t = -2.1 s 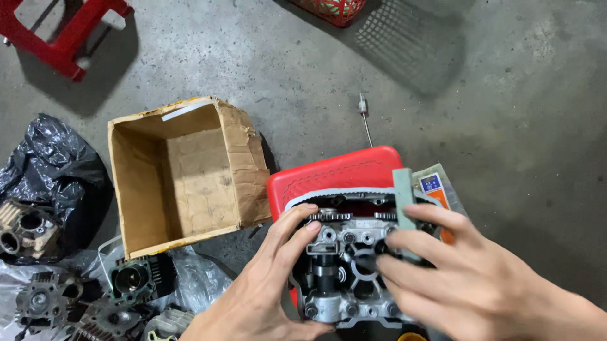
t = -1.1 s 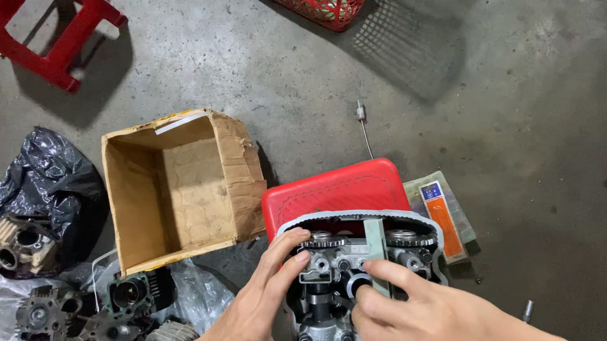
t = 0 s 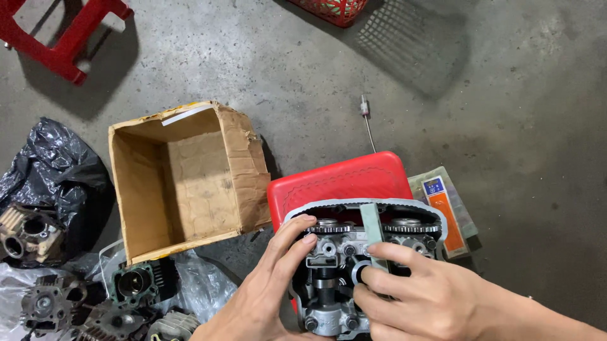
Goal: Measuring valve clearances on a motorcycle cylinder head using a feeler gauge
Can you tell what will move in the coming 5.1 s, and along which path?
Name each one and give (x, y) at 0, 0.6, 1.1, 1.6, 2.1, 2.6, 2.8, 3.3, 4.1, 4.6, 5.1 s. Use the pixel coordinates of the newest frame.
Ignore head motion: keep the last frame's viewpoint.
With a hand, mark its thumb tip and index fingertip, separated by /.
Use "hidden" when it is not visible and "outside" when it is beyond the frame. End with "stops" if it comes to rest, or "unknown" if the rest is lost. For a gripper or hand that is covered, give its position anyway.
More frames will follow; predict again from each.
feeler gauge with pale green handle: (375, 242) (377, 237) (462, 248) (561, 277) (469, 313) (475, 309) (507, 306) outside outside outside (498, 315)
left hand: (326, 337)/(319, 239) (329, 340)/(319, 238) (321, 340)/(312, 239) (278, 318)/(279, 304) (288, 322)/(287, 293) (291, 311)/(285, 292) (273, 326)/(275, 299) outside outside/(475, 297) outside (401, 311)/(417, 299)
right hand: (366, 309)/(377, 313) (371, 314)/(385, 313) outside/(435, 332) (554, 328)/(532, 313) (606, 310)/(587, 295) (552, 318)/(540, 314) outside outside outside outside/(425, 317) (489, 322)/(520, 294)

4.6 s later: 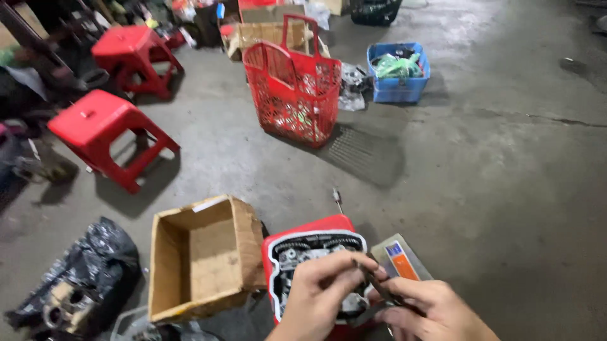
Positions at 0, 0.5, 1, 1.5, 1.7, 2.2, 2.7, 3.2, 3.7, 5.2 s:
feeler gauge with pale green handle: (387, 296) (391, 264) (388, 262) (403, 269) (410, 275) (403, 278) (402, 272) (414, 280) (418, 282) (408, 264)
left hand: (359, 278)/(376, 275) (345, 277)/(351, 266) (348, 280)/(350, 271) (352, 281)/(353, 274) (361, 295)/(359, 290) (369, 303)/(374, 289) (370, 301)/(375, 297) (362, 288)/(375, 287) (372, 306)/(375, 291) (351, 283)/(356, 279)
right hand: (390, 321)/(375, 305) (390, 271)/(387, 238) (391, 273)/(386, 241) (410, 289)/(407, 253) (401, 287)/(400, 266) (398, 294)/(405, 259) (396, 301)/(402, 255) (406, 311)/(396, 272) (409, 312)/(403, 275) (408, 265)/(399, 250)

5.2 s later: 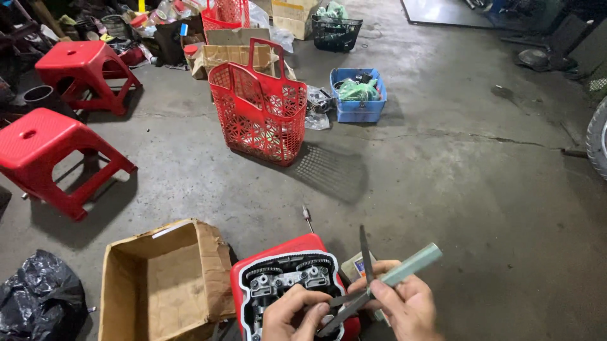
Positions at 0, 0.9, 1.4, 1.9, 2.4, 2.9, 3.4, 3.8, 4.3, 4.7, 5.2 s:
feeler gauge with pale green handle: (377, 285) (403, 306) (382, 305) (379, 310) (379, 315) (370, 309) (367, 316) (376, 323) (378, 326) (373, 323) (390, 307)
left hand: (322, 309)/(328, 305) (341, 309)/(348, 310) (328, 278)/(333, 272) (314, 274)/(327, 275) (318, 290)/(329, 277) (311, 287)/(316, 280) (305, 284)/(308, 286) (300, 288)/(314, 295) (302, 292)/(317, 298) (298, 296)/(309, 297) (321, 315)/(325, 288)
right hand: (378, 286)/(369, 271) (378, 316)/(379, 307) (359, 308)/(361, 298) (364, 298)/(378, 291) (365, 304)/(376, 294) (384, 286)/(385, 283) (377, 294)/(380, 287) (390, 297)/(389, 292) (395, 293)/(389, 287) (408, 291)/(383, 274) (385, 303)/(383, 283)

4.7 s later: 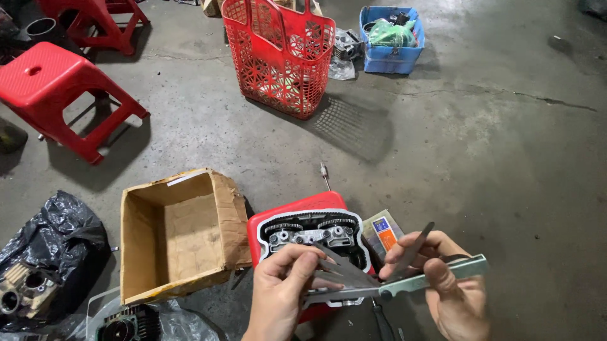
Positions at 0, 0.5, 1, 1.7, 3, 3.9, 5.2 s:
feeler gauge with pale green handle: (391, 290) (408, 275) (416, 267) (401, 267) (396, 275) (397, 253) (406, 272)
left hand: (311, 257)/(322, 259) (336, 278)/(341, 252) (357, 296)/(355, 291) (375, 303)/(364, 305) (356, 277)/(367, 273) (365, 311)/(374, 300) (343, 297)/(343, 291)
right hand: (436, 262)/(405, 242) (404, 271)/(402, 251) (417, 250)/(412, 231) (397, 259)/(405, 236) (403, 260)/(404, 246) (436, 236)/(433, 228) (413, 265)/(406, 261)

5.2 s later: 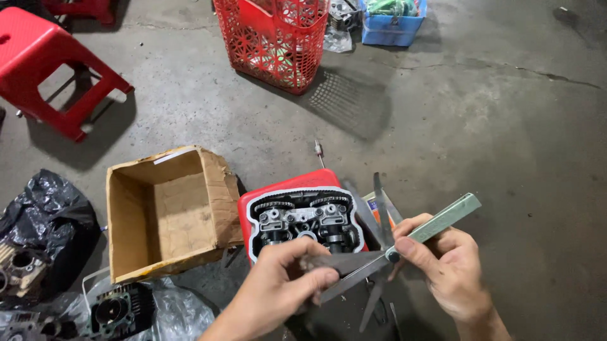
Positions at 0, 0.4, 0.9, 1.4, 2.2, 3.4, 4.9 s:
feeler gauge with pale green handle: (396, 252) (382, 258) (378, 275) (371, 282) (353, 273) (341, 268) (330, 265)
left hand: (332, 277)/(332, 271) (324, 252)/(313, 198) (315, 248)/(315, 215) (361, 237)/(363, 216) (350, 254)/(350, 259) (285, 235)/(290, 243) (303, 280)/(302, 290)
right hand: (404, 245)/(396, 240) (391, 249)/(381, 244) (383, 272)/(366, 264) (372, 285)/(357, 265) (365, 274)/(358, 270) (368, 261)/(360, 253) (347, 260)/(330, 229)

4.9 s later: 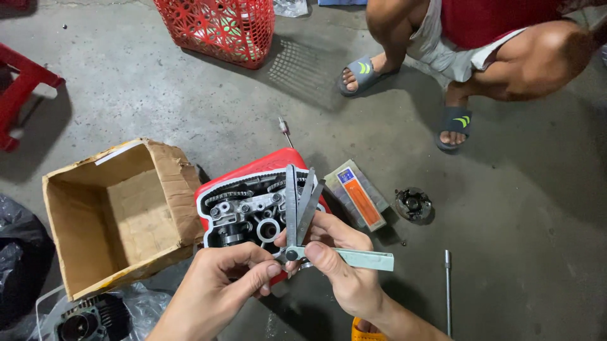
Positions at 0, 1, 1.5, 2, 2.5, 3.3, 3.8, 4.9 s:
feeler gauge with pale green handle: (299, 253) (320, 238) (314, 258) (333, 270) (387, 238) (347, 243) (347, 243) (330, 237)
left hand: (273, 271)/(275, 282) (235, 281)/(236, 295) (278, 283)/(287, 288) (291, 298)/(283, 317) (221, 277)/(216, 247) (236, 262)/(225, 212) stops
right hand: (312, 248)/(292, 216) (340, 231)/(320, 197) (323, 267)/(312, 212) (343, 269)/(317, 264) (402, 239)/(385, 213) (359, 247)/(344, 227) (357, 240)/(342, 220) (337, 242)/(331, 219)

